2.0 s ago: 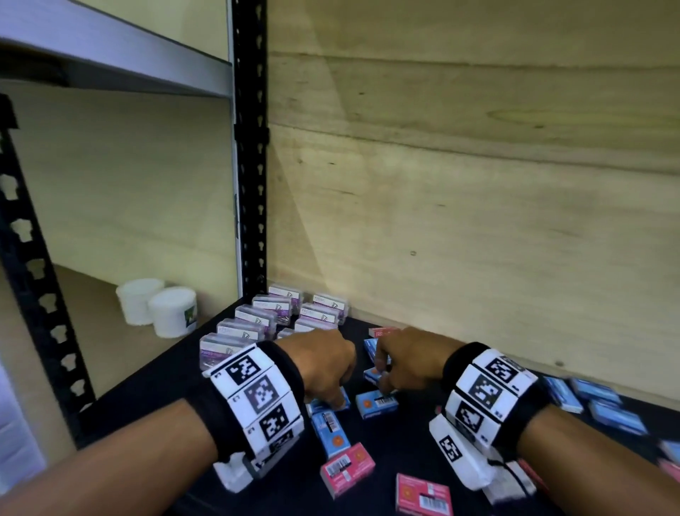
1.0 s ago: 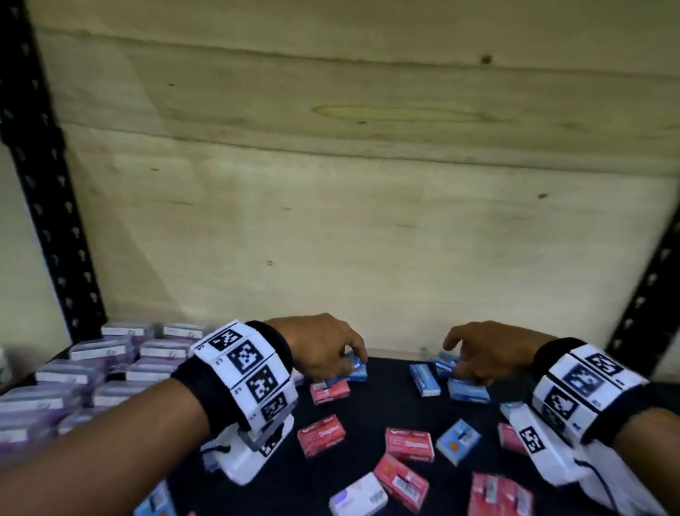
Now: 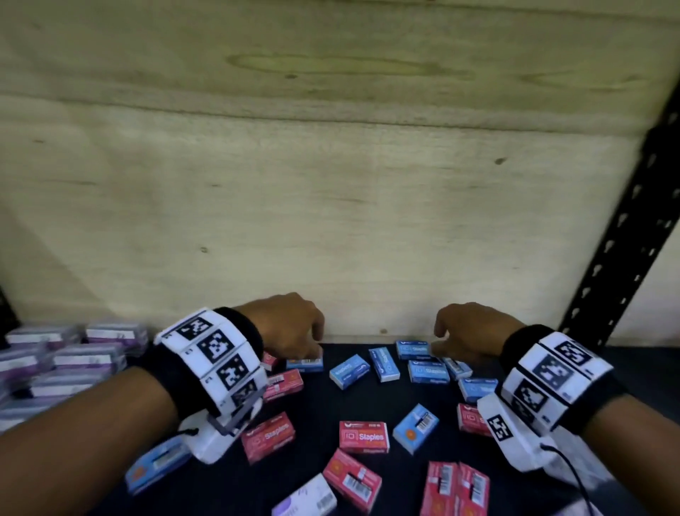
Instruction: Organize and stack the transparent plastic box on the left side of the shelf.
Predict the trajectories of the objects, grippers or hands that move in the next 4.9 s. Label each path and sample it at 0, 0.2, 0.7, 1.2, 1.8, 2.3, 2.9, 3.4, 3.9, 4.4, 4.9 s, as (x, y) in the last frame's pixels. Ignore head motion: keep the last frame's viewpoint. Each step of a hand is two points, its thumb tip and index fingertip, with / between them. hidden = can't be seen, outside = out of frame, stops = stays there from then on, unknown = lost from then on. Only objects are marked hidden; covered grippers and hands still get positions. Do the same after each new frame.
clear plastic box with purple label: hidden hidden hidden hidden hidden hidden (551, 447) (551, 447) (551, 447) (559, 446) (459, 380)
clear plastic box with purple label: hidden hidden hidden hidden hidden hidden (600, 443) (600, 443) (600, 443) (608, 450) (552, 383)
small white and purple box: (233, 377) (233, 377) (233, 377) (233, 377) (210, 379) (285, 362) (499, 367) (519, 369) stops
small white and purple box: (242, 346) (242, 346) (242, 346) (242, 346) (239, 353) (345, 345) (565, 376) (563, 377) stops
left hand: (325, 351)/(321, 338) (262, 351)/(260, 340) (200, 381)/(192, 368) (222, 396)/(203, 375) (185, 394)/(173, 378) (267, 378)/(254, 359) (496, 377)/(474, 357) (520, 378)/(495, 355) (566, 413)/(508, 390) (582, 487)/(532, 427) (463, 414)/(482, 357)
right hand: (427, 348)/(445, 343) (377, 354)/(380, 339) (285, 358)/(285, 344) (250, 351)/(260, 338) (248, 366)/(257, 339) (355, 363)/(364, 336) (580, 399)/(599, 380) (581, 400)/(606, 387) (564, 388)/(613, 396) (573, 420)/(611, 434) (533, 351)/(535, 385)

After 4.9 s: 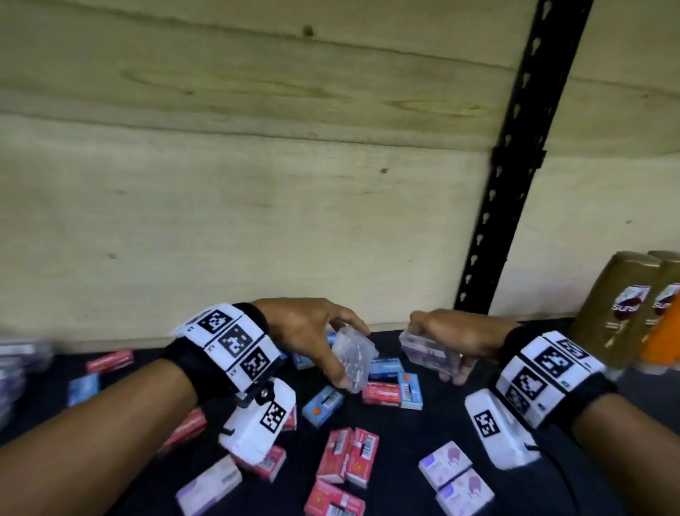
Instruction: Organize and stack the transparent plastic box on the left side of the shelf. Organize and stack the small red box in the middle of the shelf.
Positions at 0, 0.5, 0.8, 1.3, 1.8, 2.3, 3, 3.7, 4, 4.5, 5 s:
clear plastic box with purple label: (354, 357) (215, 369) (140, 381) outside outside outside hidden hidden hidden hidden hidden
clear plastic box with purple label: (429, 352) (311, 345) (245, 347) (44, 396) outside outside outside stops
small blue staple box: (63, 468) (63, 468) (63, 468) (63, 468) (63, 468) (63, 468) (21, 484) (88, 440) (257, 386) (335, 378) (287, 378)
small blue staple box: outside outside outside outside outside outside outside (13, 468) (197, 394) (301, 382) (294, 385)
left hand: (349, 383)/(371, 335) (212, 394)/(231, 357) (122, 398)/(151, 363) outside outside outside outside outside/(3, 459) (183, 413)/(182, 388) (293, 390)/(281, 373) (158, 369)/(158, 356)
right hand: (412, 327)/(417, 356) (287, 341)/(294, 346) (214, 351)/(227, 352) outside/(11, 387) outside outside (61, 487)/(47, 456) (146, 432)/(145, 410) (294, 387)/(292, 363) (358, 383)/(352, 362) (269, 359)/(274, 342)

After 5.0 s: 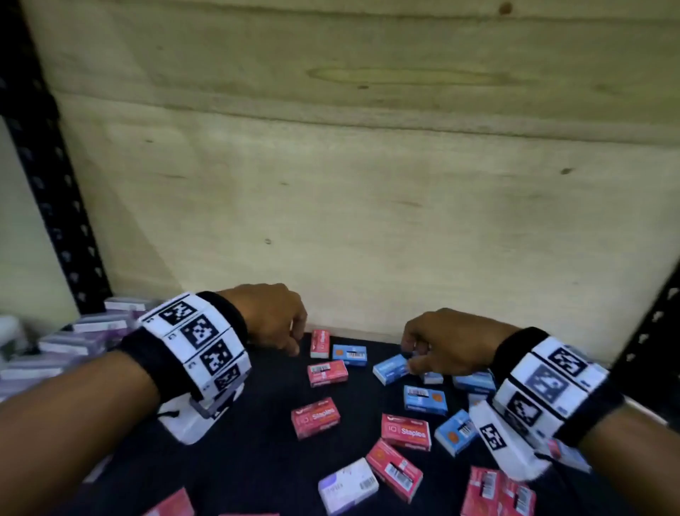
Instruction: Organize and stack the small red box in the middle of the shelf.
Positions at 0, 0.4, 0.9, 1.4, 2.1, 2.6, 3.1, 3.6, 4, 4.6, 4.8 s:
small blue staple box: (234, 364) (235, 369) (241, 360) (427, 378) hidden hidden hidden hidden hidden hidden hidden
small blue staple box: (350, 354) (346, 351) (360, 343) (504, 407) (484, 406) hidden hidden hidden hidden hidden hidden
small red staple box: (254, 334) (254, 334) (254, 334) (254, 334) (254, 334) (254, 334) (260, 337) (264, 341) (274, 325) (269, 335) (270, 334)
small red staple box: (320, 343) (320, 343) (320, 343) (320, 343) (320, 343) (320, 343) (316, 345) (323, 349) (312, 338) (303, 337) (302, 337)
left hand: (301, 352)/(298, 339) (252, 362)/(225, 346) (244, 371)/(236, 346) (424, 400)/(424, 364) (381, 373)/(370, 349) (251, 337)/(249, 314) (245, 355)/(241, 331) (264, 345)/(284, 324) (272, 322)/(285, 314) (256, 333)/(266, 318) (261, 331)/(269, 318)
right hand: (402, 366)/(403, 348) (356, 361)/(349, 338) (366, 355)/(365, 335) (509, 425)/(501, 393) (477, 411)/(477, 390) (346, 348)/(339, 334) (328, 342)/(301, 336) (329, 356)/(324, 336) (318, 336)/(323, 326) (311, 334)/(315, 322) (313, 337)/(317, 324)

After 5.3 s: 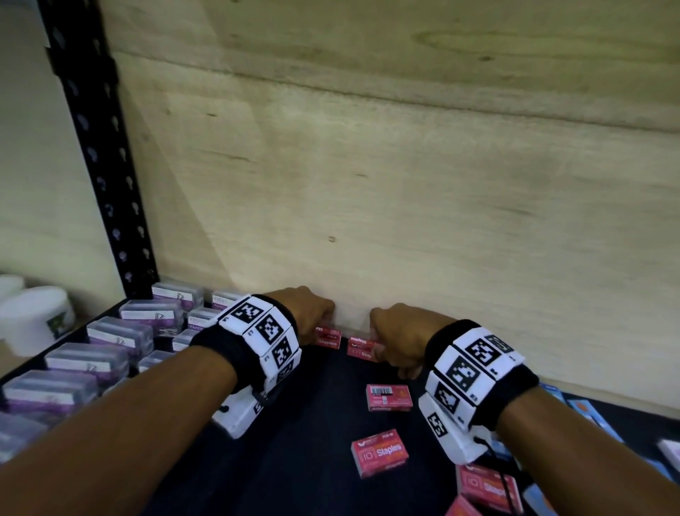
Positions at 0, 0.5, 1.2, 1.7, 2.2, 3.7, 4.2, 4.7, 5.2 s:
small red staple box: (389, 398) (389, 398) (390, 396) (382, 382) (379, 383) (364, 370) stops
small red staple box: (379, 452) (379, 452) (376, 444) (320, 393) (317, 381) (320, 358) stops
small red staple box: outside outside outside outside outside outside outside outside (246, 486)
small red staple box: (488, 488) (488, 488) (488, 488) (488, 488) (488, 488) (488, 488) (488, 488) (484, 486) (456, 442)
left hand: (317, 337)/(325, 320) (305, 355)/(304, 303) (371, 466)/(350, 425) (315, 405)/(323, 379) (311, 383)/(312, 363) (306, 368)/(307, 327) (289, 422)/(288, 390) outside outside/(241, 484)
right hand: (377, 350)/(381, 340) (391, 373)/(395, 343) (409, 425)/(400, 385) (396, 386)/(398, 385) (395, 398)/(394, 381) (364, 370)/(357, 350) (459, 442)/(442, 417) (495, 513)/(479, 481) (470, 479)/(469, 441)

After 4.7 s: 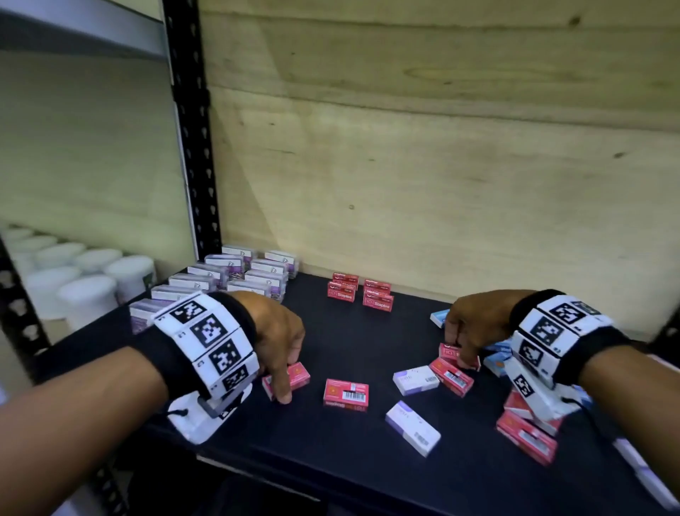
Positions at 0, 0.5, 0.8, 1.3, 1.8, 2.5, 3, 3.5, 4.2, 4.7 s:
small red staple box: (287, 380) (303, 347) (308, 336) (321, 325) (342, 301) (337, 308) (343, 308) (343, 307) stops
small red staple box: (457, 355) (438, 330) (418, 325) (396, 317) (383, 318) (375, 315) stops
left hand: (291, 397)/(283, 365) (293, 352)/(301, 345) (302, 325)/(313, 328) (322, 319)/(334, 314) (339, 297)/(353, 292) (332, 302)/(339, 292) (340, 305)/(343, 296) (341, 304)/(343, 294) (333, 312)/(330, 286) (347, 414)/(357, 382)
right hand: (462, 366)/(453, 352) (446, 347)/(447, 330) (421, 340)/(425, 327) (398, 329)/(403, 318) (387, 323)/(393, 314) (384, 319)/(389, 314) (387, 315)/(387, 313) (382, 322)/(382, 312) (401, 323)/(406, 308) (453, 399)/(447, 363)

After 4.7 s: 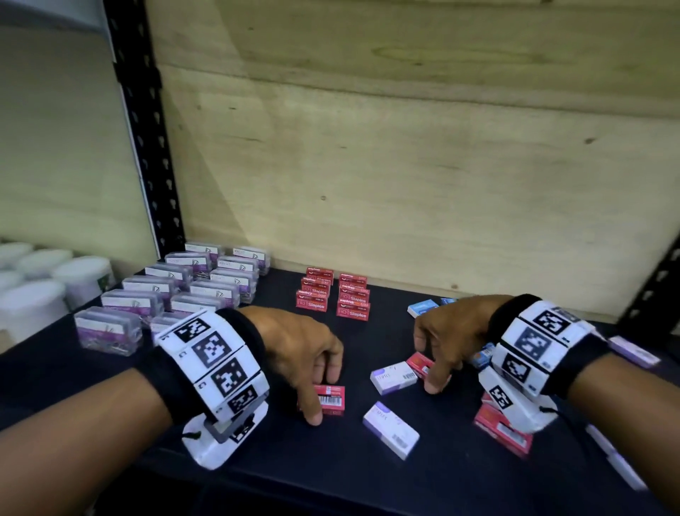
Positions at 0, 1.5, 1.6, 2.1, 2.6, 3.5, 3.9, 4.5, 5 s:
small red staple box: (328, 399) (300, 316) stops
small red staple box: (423, 367) (354, 325) stops
small red staple box: (503, 430) (503, 430) (503, 430) (503, 430) (502, 430) (503, 429) (492, 405) (318, 324) (296, 334)
small red staple box: hidden hidden hidden hidden (502, 388) (515, 372) (509, 361) (384, 325) (351, 336)
left hand: (322, 420)/(332, 384) (299, 310)/(304, 307) (301, 310)/(305, 307) (344, 308)/(343, 300) (503, 420)/(477, 389) (509, 444)/(498, 402) (489, 401)/(481, 392) (321, 315)/(301, 323) (298, 324)/(299, 323)
right hand: (431, 395)/(425, 358) (362, 328)/(365, 322) (359, 326)/(363, 322) (400, 322)/(406, 314) (528, 383)/(497, 365) (518, 372)/(517, 374) (512, 358)/(512, 361) (390, 321)/(389, 322) (359, 333)/(362, 333)

